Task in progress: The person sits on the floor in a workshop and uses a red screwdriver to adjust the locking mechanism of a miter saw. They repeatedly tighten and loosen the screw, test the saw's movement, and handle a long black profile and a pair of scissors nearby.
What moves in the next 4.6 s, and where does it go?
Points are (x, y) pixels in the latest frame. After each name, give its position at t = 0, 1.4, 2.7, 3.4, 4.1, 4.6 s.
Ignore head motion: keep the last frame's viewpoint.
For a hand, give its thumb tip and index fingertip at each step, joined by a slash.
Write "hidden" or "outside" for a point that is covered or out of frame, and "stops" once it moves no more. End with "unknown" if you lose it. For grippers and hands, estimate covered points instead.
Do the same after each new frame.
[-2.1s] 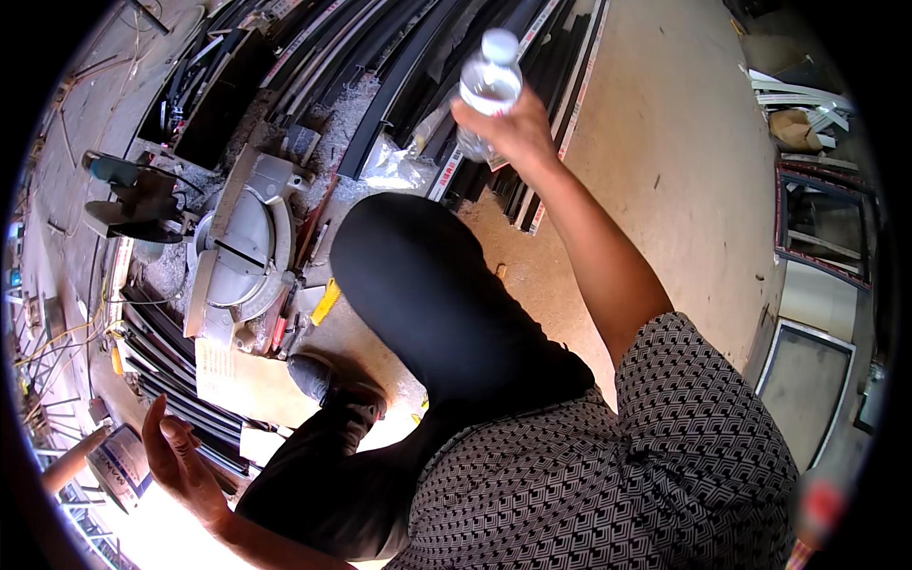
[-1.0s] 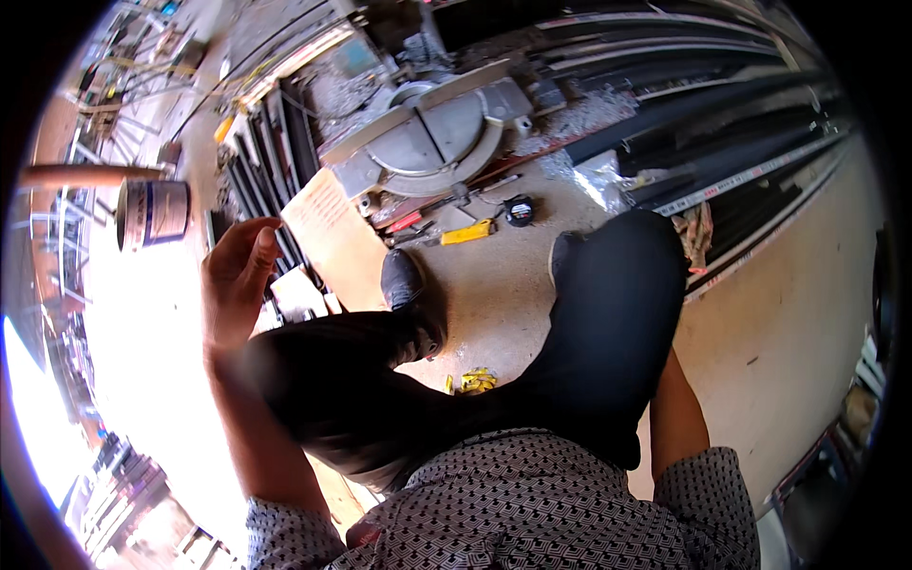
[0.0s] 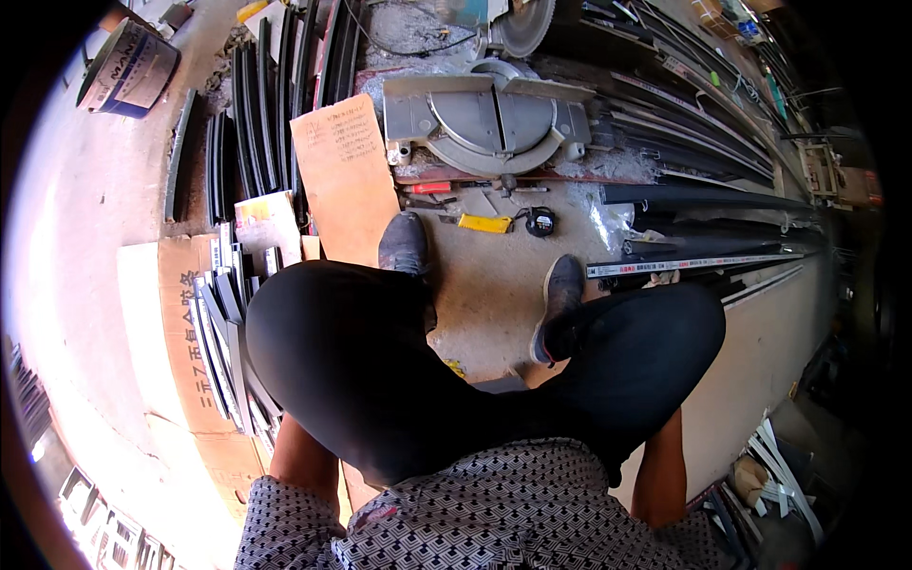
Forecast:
red-handled screwdriver: (446, 187) (446, 187) (491, 228) (493, 186) (450, 91) (438, 84)
left hand: (362, 271)/(383, 289) (374, 281)/(371, 293) (378, 288)/(374, 295) (381, 298)/(376, 296) (382, 280)/(376, 287) (387, 273)/(379, 286)
right hand: (685, 336)/(674, 331) (449, 207)/(462, 203) (520, 239)/(517, 242) (511, 202)/(513, 202) (467, 111)/(471, 97) (447, 100)/(451, 93)

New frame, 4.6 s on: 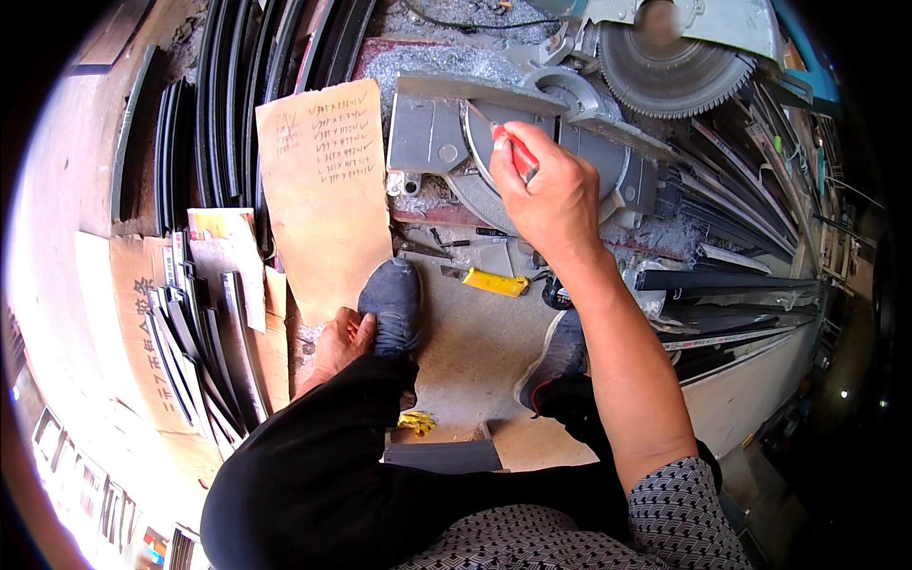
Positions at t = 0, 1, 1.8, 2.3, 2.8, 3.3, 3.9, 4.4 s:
red-handled screwdriver: (500, 133) (496, 149) (493, 159) (504, 175) (499, 176) (503, 185) (510, 205) (500, 187)
right hand: (503, 144)/(511, 132) (501, 162)/(507, 154) (496, 169)/(506, 167) (511, 185)/(519, 184) (508, 190)/(512, 176) (512, 205)/(515, 182) (520, 221)/(523, 201) (506, 199)/(513, 184)

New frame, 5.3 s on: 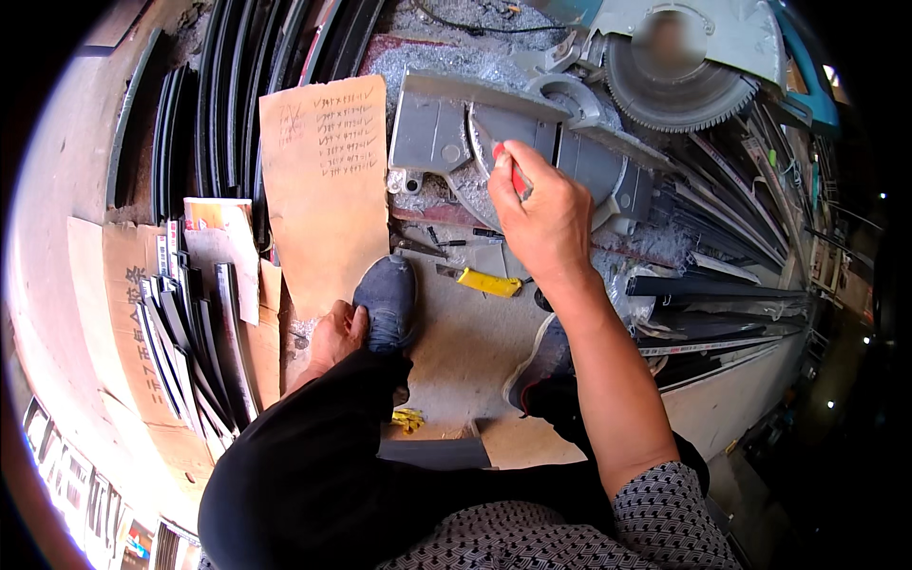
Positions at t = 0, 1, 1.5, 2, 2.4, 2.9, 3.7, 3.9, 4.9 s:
red-handled screwdriver: (499, 150) (491, 162) (495, 161) (499, 150) (486, 165) (508, 206) (536, 259) (600, 258) (662, 187)
right hand: (504, 159)/(512, 162) (490, 163)/(504, 176) (496, 165)/(511, 176) (501, 166)/(513, 169) (486, 179)/(497, 181) (518, 224)/(522, 205) (543, 277)/(548, 259) (610, 269)/(614, 255) (664, 193)/(663, 188)

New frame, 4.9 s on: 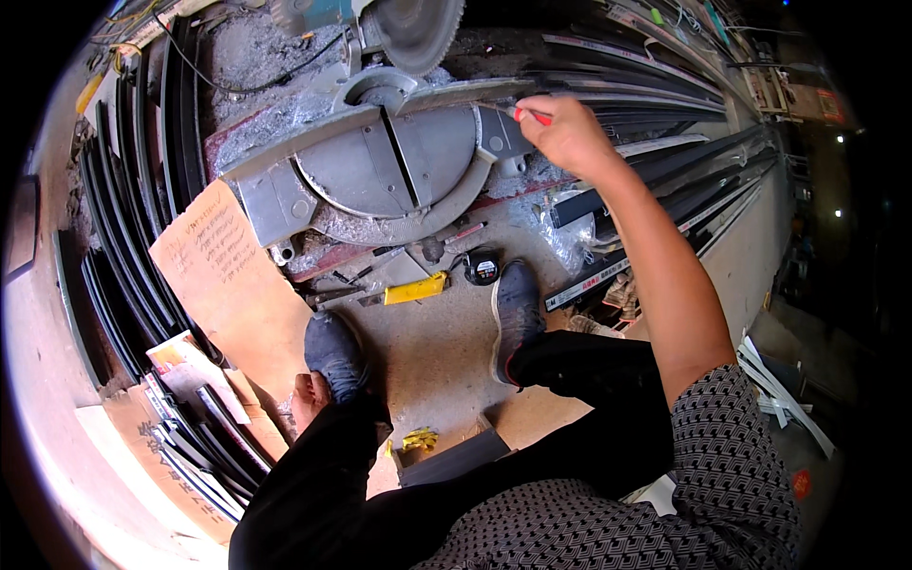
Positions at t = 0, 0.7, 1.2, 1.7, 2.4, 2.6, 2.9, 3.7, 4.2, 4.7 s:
red-handled screwdriver: (519, 113) (524, 132) (524, 114) (517, 117) (515, 144) (515, 152) (512, 141) (519, 159) (514, 149) (512, 155)
right hand: (522, 117)/(522, 113) (528, 128)/(527, 122) (526, 115)/(523, 113) (521, 123)/(520, 121) (520, 144)/(520, 145) (520, 151)/(518, 149) (518, 145)/(519, 144) (519, 160)/(518, 156) (519, 153)/(521, 145) (515, 151)/(516, 145)

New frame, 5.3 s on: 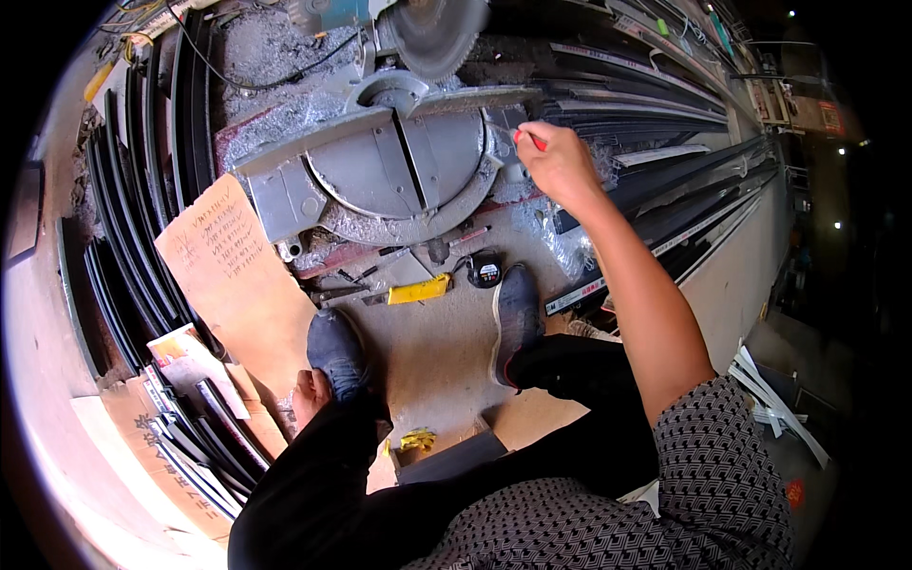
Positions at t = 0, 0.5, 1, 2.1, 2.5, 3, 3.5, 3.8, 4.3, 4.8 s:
red-handled screwdriver: (519, 135) (520, 171) (521, 183) (514, 207) (471, 237) (526, 93) (497, 67) (502, 66) (510, 56) (515, 61)
right hand: (524, 140)/(525, 141) (522, 171)/(521, 174) (525, 178)/(522, 180) (517, 209)/(518, 203) (477, 241)/(481, 227) (536, 90)/(534, 89) (505, 63)/(502, 65) (509, 61)/(508, 63) (504, 50)/(505, 53) (510, 59)/(509, 56)

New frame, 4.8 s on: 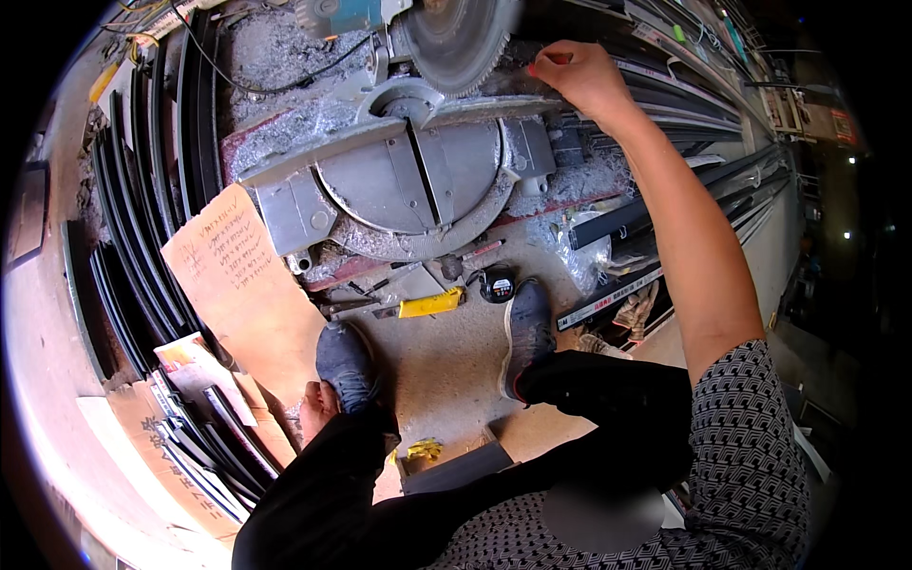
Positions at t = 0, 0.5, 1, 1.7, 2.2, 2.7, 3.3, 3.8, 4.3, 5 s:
red-handled screwdriver: (532, 68) (538, 80) (539, 108) (348, 116) (298, 103) (310, 100) (304, 103) (315, 76) (326, 127) (542, 88)
right hand: (527, 66)/(525, 63) (533, 75)/(535, 75) (562, 109)/(562, 108) (335, 116)/(353, 109) (303, 86)/(318, 82) (306, 77)/(326, 74) (307, 83)/(326, 81) (304, 82)/(322, 77) (328, 134)/(341, 128) (553, 85)/(554, 84)

